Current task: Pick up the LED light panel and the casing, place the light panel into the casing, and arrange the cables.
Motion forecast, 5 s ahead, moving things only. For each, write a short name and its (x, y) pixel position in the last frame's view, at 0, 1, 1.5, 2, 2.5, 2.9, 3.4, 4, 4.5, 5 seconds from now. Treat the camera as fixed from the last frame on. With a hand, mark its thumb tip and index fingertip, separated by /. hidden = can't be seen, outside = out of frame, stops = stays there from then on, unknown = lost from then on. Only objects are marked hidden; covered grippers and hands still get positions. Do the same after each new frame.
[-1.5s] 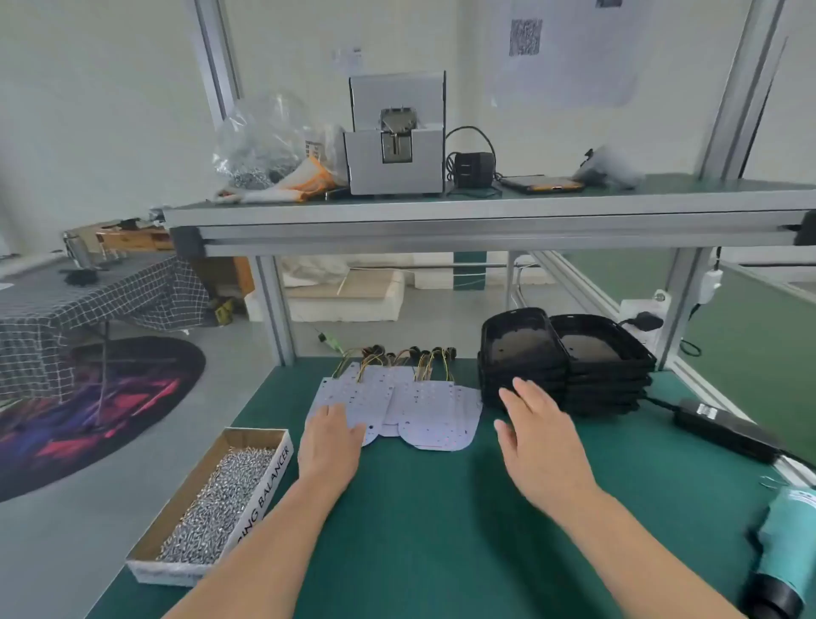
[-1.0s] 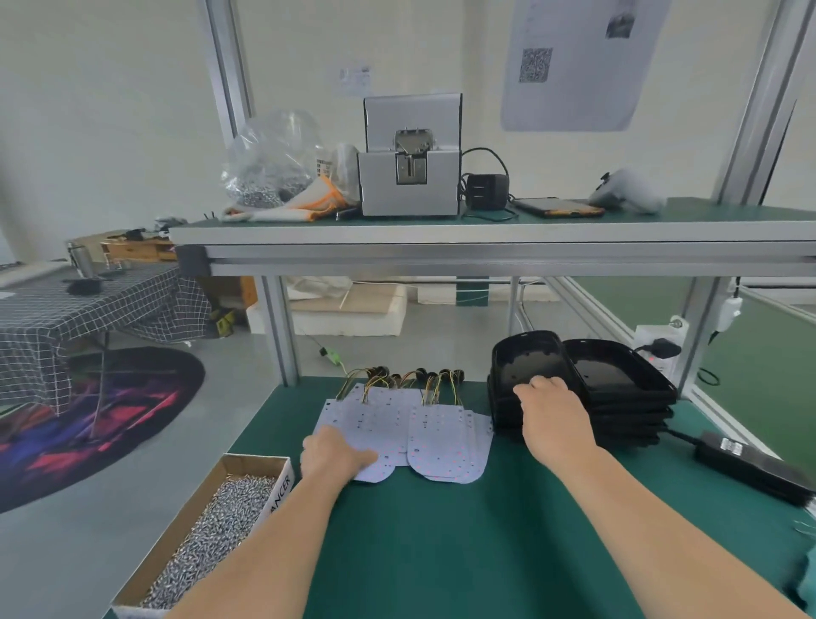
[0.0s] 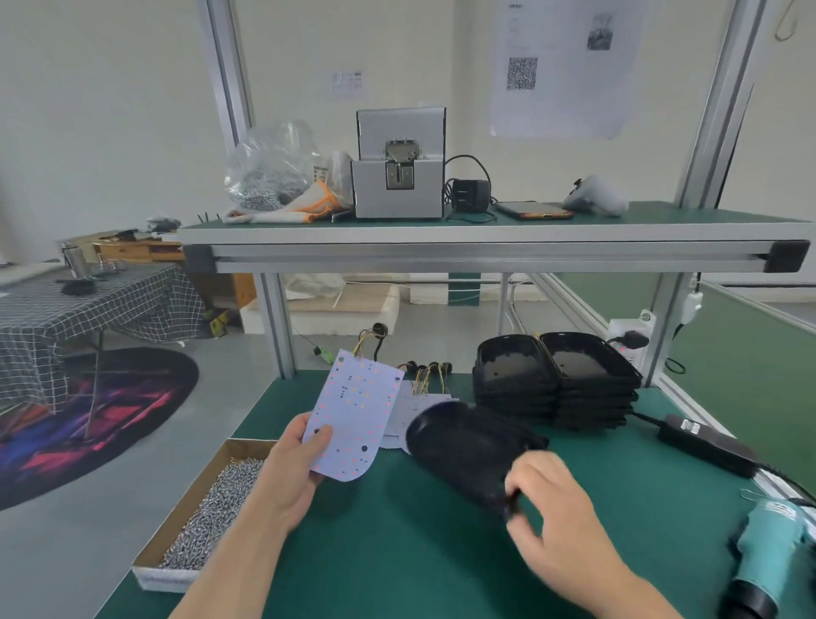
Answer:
white LED panel with cable: (353, 415) (390, 376) (407, 372) (346, 334) (372, 383) (416, 495) (438, 527) (438, 487) (446, 519) (394, 486)
black plastic casing: (474, 453) (448, 550) (448, 550) (444, 559) (444, 552) (449, 566) (466, 584) (487, 547) (487, 577) (450, 534)
left hand: (330, 428)/(333, 420) (363, 389)/(377, 376) (380, 390)/(392, 410) (333, 378)/(325, 389) (356, 408)/(362, 402) (385, 494)/(395, 498) (402, 526)/(413, 527) (401, 509)/(423, 495) (421, 560)/(434, 529) (377, 531)/(401, 494)
right hand: (515, 507)/(514, 498) (459, 330)/(447, 355) (482, 380)/(471, 371) (470, 486)/(452, 508) (525, 464)/(518, 485) (519, 490)/(509, 506) (515, 485)/(518, 503) (567, 498)/(543, 417) (526, 472)/(505, 427) (620, 508)/(603, 501)

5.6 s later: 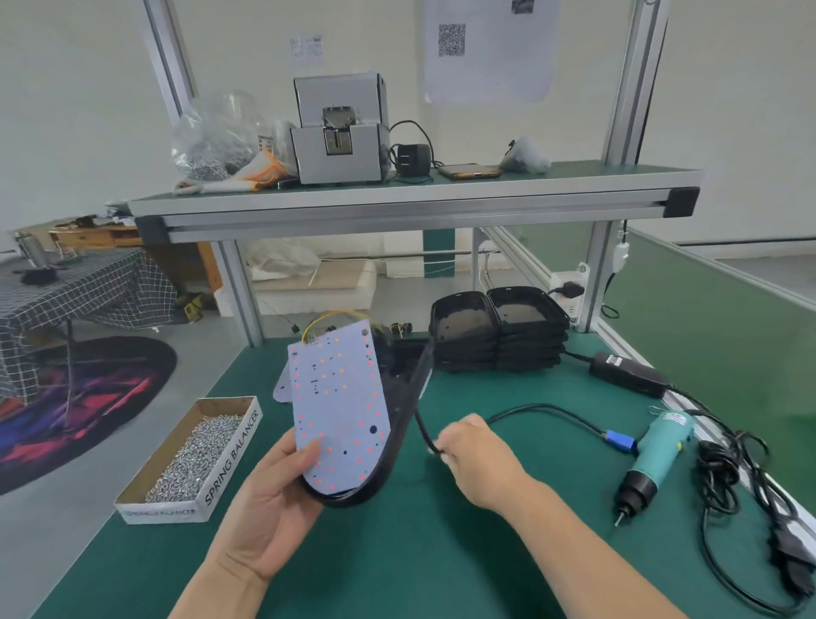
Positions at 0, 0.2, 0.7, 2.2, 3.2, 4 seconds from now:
white LED panel with cable: (338, 407) (344, 412) (361, 422) (356, 460) (351, 460) (344, 461)
black plastic casing: (370, 419) (372, 424) (384, 430) (384, 440) (378, 449) (377, 450)
left hand: (320, 444)/(341, 413) (318, 446)/(340, 419) (327, 453)/(352, 427) (337, 418)/(366, 416) (330, 417)/(362, 420) (329, 419)/(357, 421)
right hand: (454, 444)/(443, 467) (480, 426)/(445, 414) (409, 359)/(397, 347) (386, 379)/(412, 385) (400, 382)/(425, 389) (423, 366)/(395, 377)

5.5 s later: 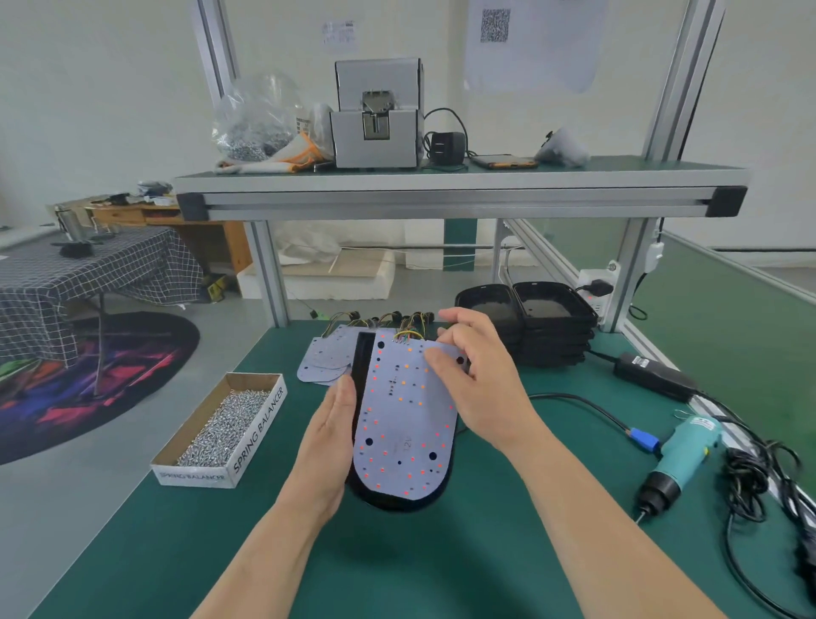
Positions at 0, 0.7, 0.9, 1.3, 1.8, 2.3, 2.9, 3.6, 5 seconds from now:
white LED panel with cable: (407, 417) (408, 436) (417, 446) (396, 439) (412, 440) (386, 459) hidden hidden hidden
black plastic casing: (402, 425) (410, 436) (417, 446) (396, 439) (413, 439) (383, 459) (365, 417) (362, 454) (382, 427)
left hand: (353, 373)/(376, 359) (383, 390)/(390, 378) (396, 393)/(401, 385) (382, 389)/(381, 377) (398, 392)/(395, 384) (374, 413)/(375, 402) (346, 409)/(359, 383) (364, 420)/(381, 341) (400, 425)/(398, 380)
right hand: (433, 349)/(443, 364) (447, 402)/(420, 372) (446, 406)/(418, 389) (458, 357)/(445, 367) (444, 378)/(440, 372) (432, 433)/(398, 392) (422, 375)/(415, 372) (363, 394)/(367, 398) (391, 398)/(411, 410)

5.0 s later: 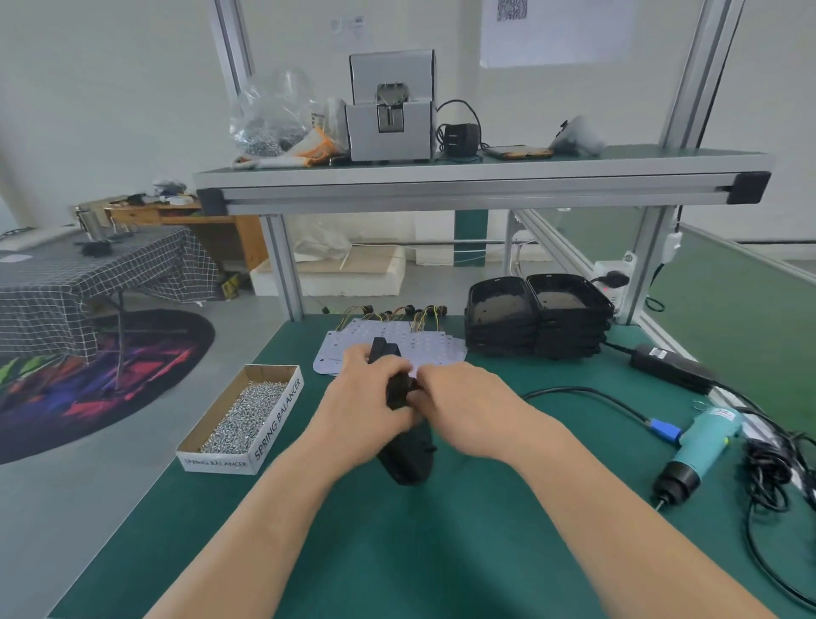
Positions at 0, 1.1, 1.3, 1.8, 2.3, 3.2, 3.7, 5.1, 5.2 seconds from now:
white LED panel with cable: hidden hidden hidden hidden (406, 443) (441, 450) (446, 455) hidden hidden
black plastic casing: (399, 415) (385, 426) (382, 435) (376, 436) (405, 446) (441, 450) (446, 457) (415, 449) (412, 447)
left hand: (417, 413)/(414, 369) (411, 387)/(415, 399) (399, 396)/(407, 404) (388, 391)/(408, 404) (416, 381)/(412, 366) (434, 391)/(429, 363) (436, 398)/(428, 376) (421, 406)/(424, 413) (433, 419)/(423, 418)
right hand: (409, 386)/(428, 398) (423, 376)/(421, 386) (411, 379)/(423, 367) (414, 379)/(422, 368) (453, 398)/(444, 354) (454, 392)/(458, 367) (454, 399)/(453, 375) (448, 394)/(439, 371) (441, 394)/(437, 369)

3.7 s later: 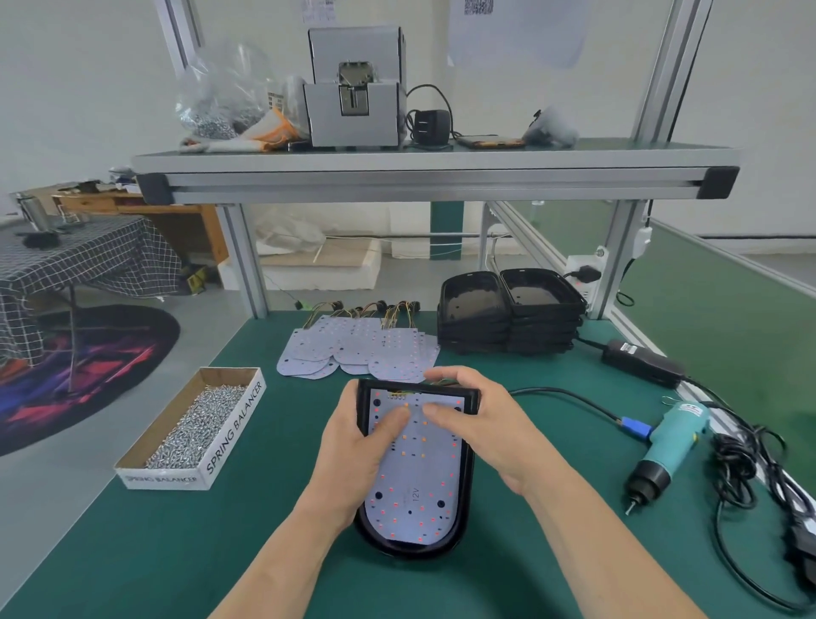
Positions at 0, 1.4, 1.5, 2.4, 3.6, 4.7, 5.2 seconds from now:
white LED panel with cable: (414, 465) hidden hidden (380, 471) (421, 487) (426, 495) (421, 496)
black plastic casing: (414, 467) (383, 459) (380, 459) (388, 452) (419, 487) (427, 494) (422, 495)
left hand: (404, 403)/(395, 380) (387, 412)/(391, 419) (399, 428)/(390, 424) (381, 401)/(396, 406) (395, 441)/(390, 459) (212, 443)/(214, 458) (242, 392)/(248, 401)
right hand: (423, 404)/(422, 378) (416, 399)/(406, 374) (408, 399)/(404, 373) (416, 399)/(390, 381) (423, 427)/(431, 427) (425, 434)/(433, 428) (429, 404)/(450, 408)

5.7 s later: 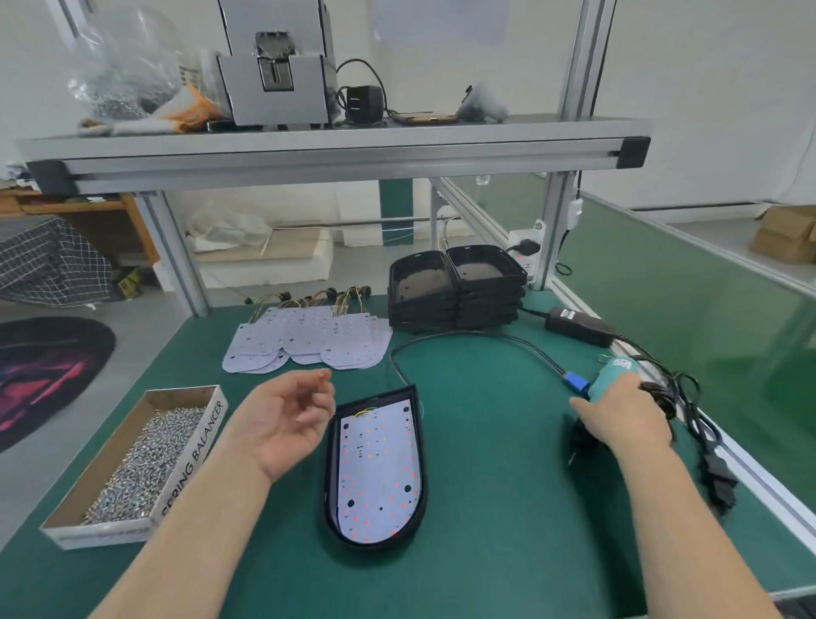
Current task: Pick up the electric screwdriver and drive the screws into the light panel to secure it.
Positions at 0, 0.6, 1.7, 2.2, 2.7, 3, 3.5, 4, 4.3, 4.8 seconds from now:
teal electric screwdriver: (604, 402) (554, 343) (476, 306) (481, 310) (484, 310) (488, 318) (481, 301) (454, 312) (458, 316) (456, 322)
small silver screw: hidden hidden (378, 402) (383, 400) (384, 396) (386, 398) (408, 407) hidden hidden hidden
left hand: (331, 379)/(328, 376) (365, 406)/(366, 400) (372, 413)/(378, 403) (379, 410)/(380, 400) (382, 409)/(380, 399) (384, 407)/(381, 396) (364, 434)/(315, 456) (389, 441)/(377, 442) stops
right hand: (572, 401)/(625, 392) (567, 307)/(539, 323) (447, 283)/(460, 293) (451, 286)/(465, 299) (456, 284)/(469, 299) (461, 294)/(472, 309) (447, 285)/(461, 297) (422, 309)/(435, 321) (426, 310)/(440, 326) (423, 318)/(443, 339)

